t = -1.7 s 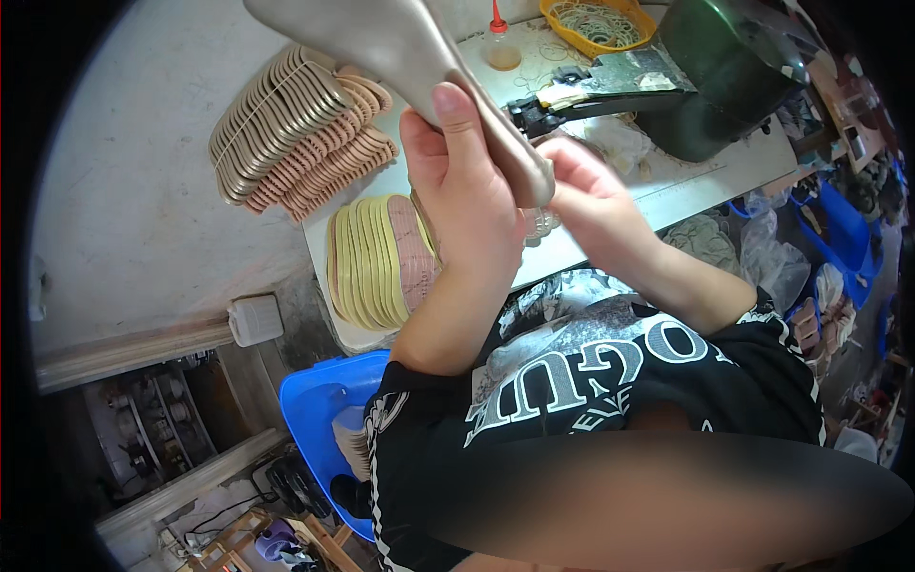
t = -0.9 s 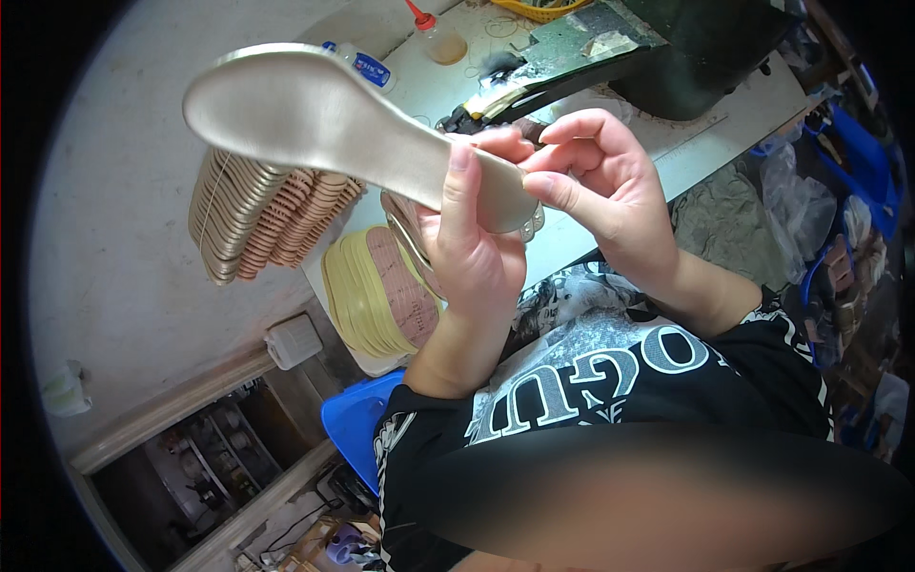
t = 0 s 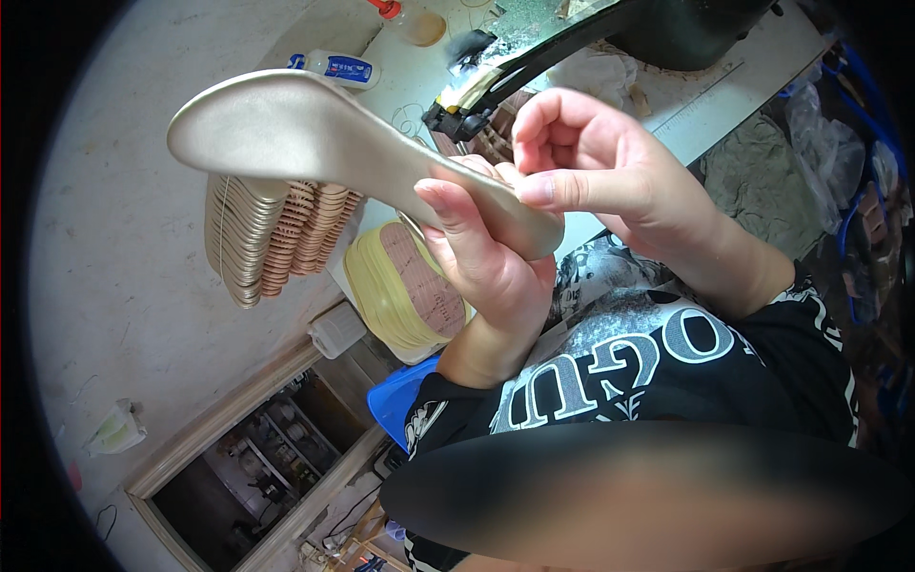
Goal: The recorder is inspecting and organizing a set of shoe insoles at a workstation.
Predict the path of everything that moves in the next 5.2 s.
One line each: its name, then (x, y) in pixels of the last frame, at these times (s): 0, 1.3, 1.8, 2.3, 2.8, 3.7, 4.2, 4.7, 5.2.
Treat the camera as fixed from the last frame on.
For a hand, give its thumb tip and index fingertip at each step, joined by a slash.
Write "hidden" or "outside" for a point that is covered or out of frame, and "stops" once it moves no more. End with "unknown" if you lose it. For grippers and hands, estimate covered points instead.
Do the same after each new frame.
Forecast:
gold insole with pink underside: (365, 154) (412, 292) (403, 284) (407, 264) (510, 240) (474, 239) stops
pink insole with yellow-gold edging: (423, 279) (423, 279) (423, 279) (423, 279) (423, 279) (407, 280) (456, 235) (455, 243) (431, 164)
left hand: (406, 209)/(484, 175) (489, 259)/(435, 195) (469, 253)/(424, 200) (485, 230)/(441, 177) (503, 273)/(486, 246) (448, 290)/(424, 286) (465, 274)/(451, 246) (457, 189)/(457, 149) (479, 143)/(443, 127)
right hand: (537, 199)/(517, 138) (534, 242)/(499, 168) (547, 222)/(488, 165) (524, 228)/(492, 149) (571, 206)/(552, 166) (564, 295)/(543, 286) (514, 256)/(491, 223) (524, 213)/(511, 229) (511, 188)/(500, 182)

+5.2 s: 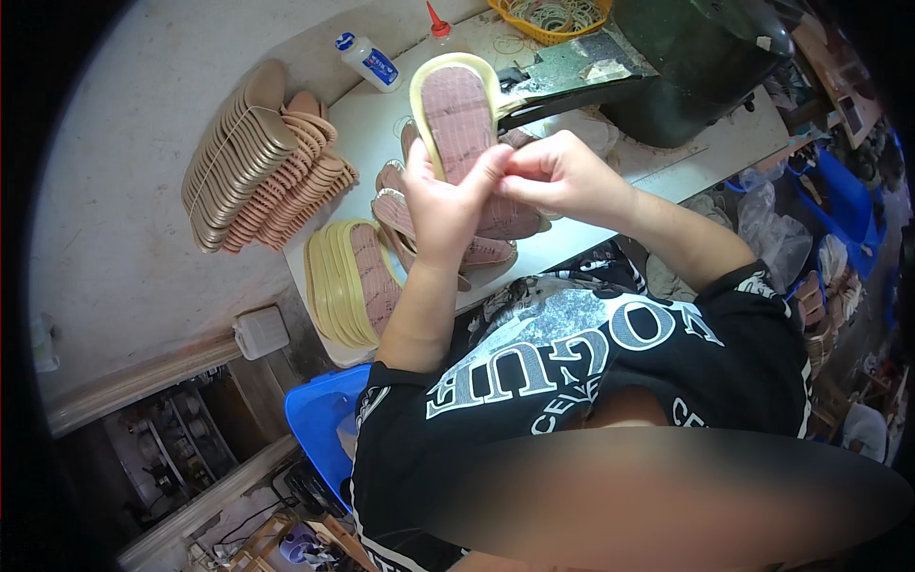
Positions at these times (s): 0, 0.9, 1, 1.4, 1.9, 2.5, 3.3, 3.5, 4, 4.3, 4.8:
pink insole with yellow-gold edging: (466, 143) (486, 108) (485, 106) (470, 80) (444, 86) (459, 151) (498, 139) (498, 135) (478, 97) (471, 85) (465, 91)
left hand: (495, 148)/(466, 130) (463, 71)/(457, 85) (458, 72)/(455, 90) (458, 72)/(429, 60) (463, 100)/(449, 100) (468, 116)/(453, 140) (474, 102)/(455, 127) (466, 99)/(449, 122) (439, 73)/(416, 101) (467, 105)/(460, 84) (468, 108)/(451, 105)
right hand: (505, 194)/(495, 189) (518, 174)/(501, 177) (513, 168)/(496, 175) (496, 130)/(476, 139) (491, 108)/(475, 141) (499, 106)/(485, 127) (518, 158)/(510, 168) (528, 214)/(523, 228) (500, 136)/(482, 151) (489, 116)/(471, 137) (495, 110)/(473, 133)

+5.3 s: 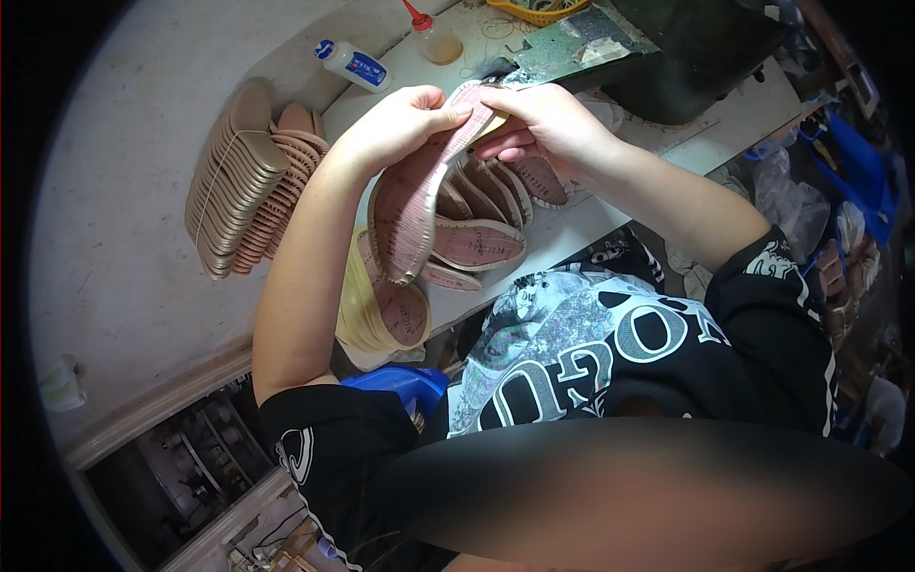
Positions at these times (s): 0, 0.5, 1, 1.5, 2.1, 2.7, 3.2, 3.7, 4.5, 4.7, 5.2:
pink insole with yellow-gold edging: (423, 179) (523, 178) (505, 129) (424, 209) (432, 230) stops
pink insole with yellow-gold edging: (397, 303) (397, 303) (397, 303) (397, 303) (359, 284) (472, 208) (467, 159) (475, 135) (472, 122) (466, 124) (446, 117)
left hand: (469, 114)/(448, 131) (485, 101)/(462, 141) (455, 70)/(433, 110) (402, 279)/(353, 258) (378, 291)/(333, 277) (456, 190)/(461, 163) (486, 159)/(464, 140) (461, 93)/(431, 89) (443, 66)/(430, 86) (447, 68)/(409, 61) (454, 102)/(431, 99)
right hand: (488, 91)/(474, 113) (517, 122)/(509, 140) (534, 129)/(521, 139) (472, 251)/(445, 201) (515, 268)/(507, 255) (506, 219)/(478, 229) (506, 195)/(513, 203) (511, 172)/(494, 171) (499, 156)/(483, 159) (486, 135)/(467, 146) (477, 116)/(459, 130)

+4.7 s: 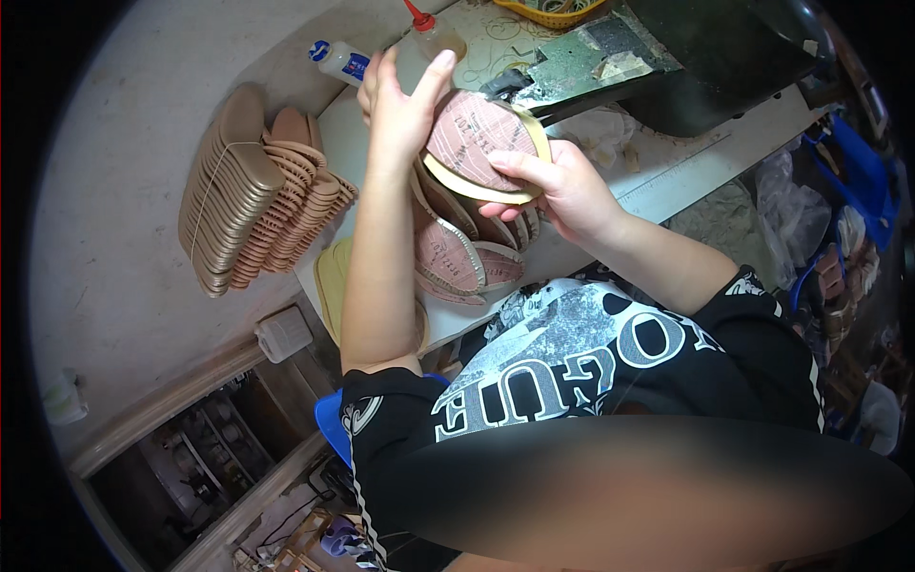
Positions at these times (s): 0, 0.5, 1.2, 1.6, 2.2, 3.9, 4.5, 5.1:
pink insole with yellow-gold edging: (479, 140) (455, 131) (451, 191) (517, 197) (504, 168) (469, 240) (492, 246) (486, 193)
left hand: (456, 74)/(413, 63) (464, 112)/(438, 107) (454, 128)/(435, 142) (486, 140)/(468, 172) (456, 114)/(449, 147) (439, 195)/(432, 164) (464, 206)/(455, 175) (432, 122)/(437, 110)
right hand: (501, 154)/(479, 163) (492, 133)/(470, 145) (492, 120)/(481, 142) (513, 138)/(507, 150) (548, 226)/(540, 232) (526, 204)/(537, 200) (532, 197)/(538, 190) (531, 253)/(512, 248)

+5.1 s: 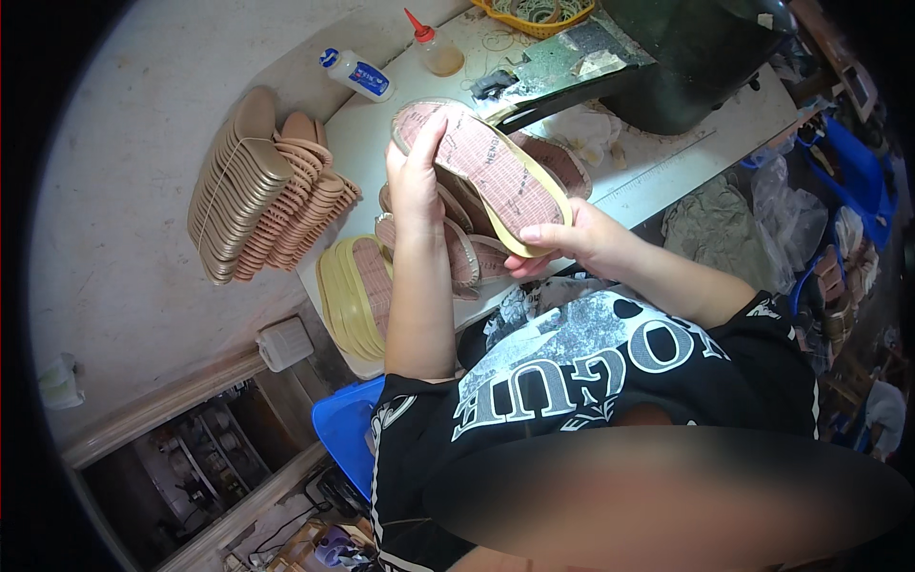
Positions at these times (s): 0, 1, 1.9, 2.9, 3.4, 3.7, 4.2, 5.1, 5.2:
pink insole with yellow-gold edging: (483, 172) (484, 131) (422, 176) (521, 169) (487, 151) (435, 184) (483, 188) stops
left hand: (436, 118)/(441, 109) (483, 116)/(468, 94) (471, 119)/(465, 134) (472, 108)/(440, 149) (443, 83)/(427, 115) (408, 152)/(437, 147) (503, 181)/(511, 168) (512, 191)/(518, 190) (508, 188)/(515, 190)
right hand: (528, 238)/(510, 237) (505, 125)/(480, 136) (494, 103)/(477, 131) (569, 173)/(552, 183) (513, 147)/(497, 164) (482, 191)/(480, 189) (540, 195)/(544, 182) (539, 204)/(551, 197) (535, 205)/(549, 200)

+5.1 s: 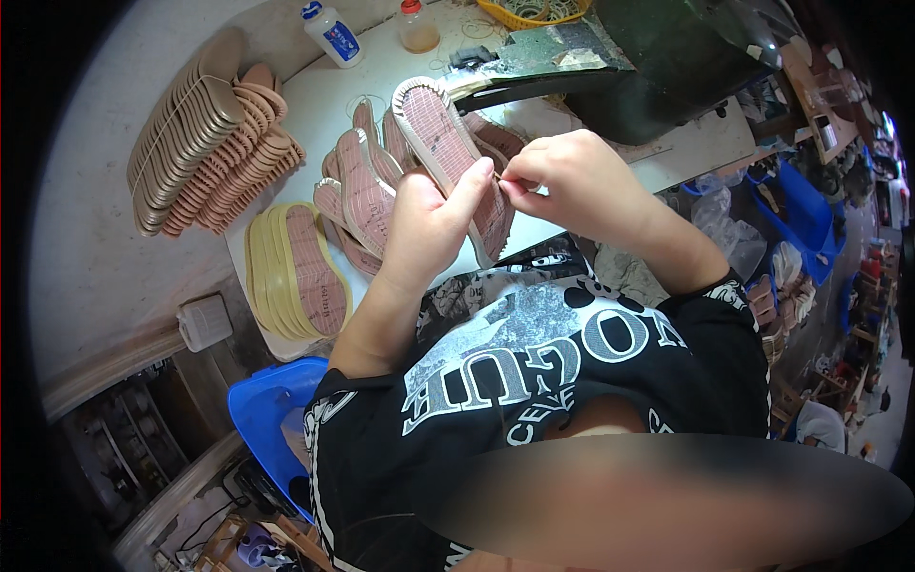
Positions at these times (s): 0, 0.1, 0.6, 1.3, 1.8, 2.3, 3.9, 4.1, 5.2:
pink insole with yellow-gold edging: (455, 164) (451, 163) (456, 172) (448, 172) (461, 140) (469, 103) (399, 194) stops
pink insole with yellow edging: hidden hidden hidden hidden hidden hidden (258, 264) (188, 308) (467, 160)
left hand: (488, 171)/(491, 172) (484, 168)/(488, 172) (478, 173)/(487, 163) (464, 160)/(467, 146) (440, 89)/(434, 83) (445, 53)/(436, 66) (259, 295)/(259, 291) (194, 332)/(208, 326) (451, 140)/(460, 110)
right hand: (512, 190)/(524, 185) (507, 190)/(522, 187) (513, 200)/(511, 190) (507, 181)/(513, 182) (505, 191)/(478, 200) (512, 129)/(488, 147) (508, 218)/(512, 238) (508, 202)/(508, 220) (547, 120)/(474, 167)

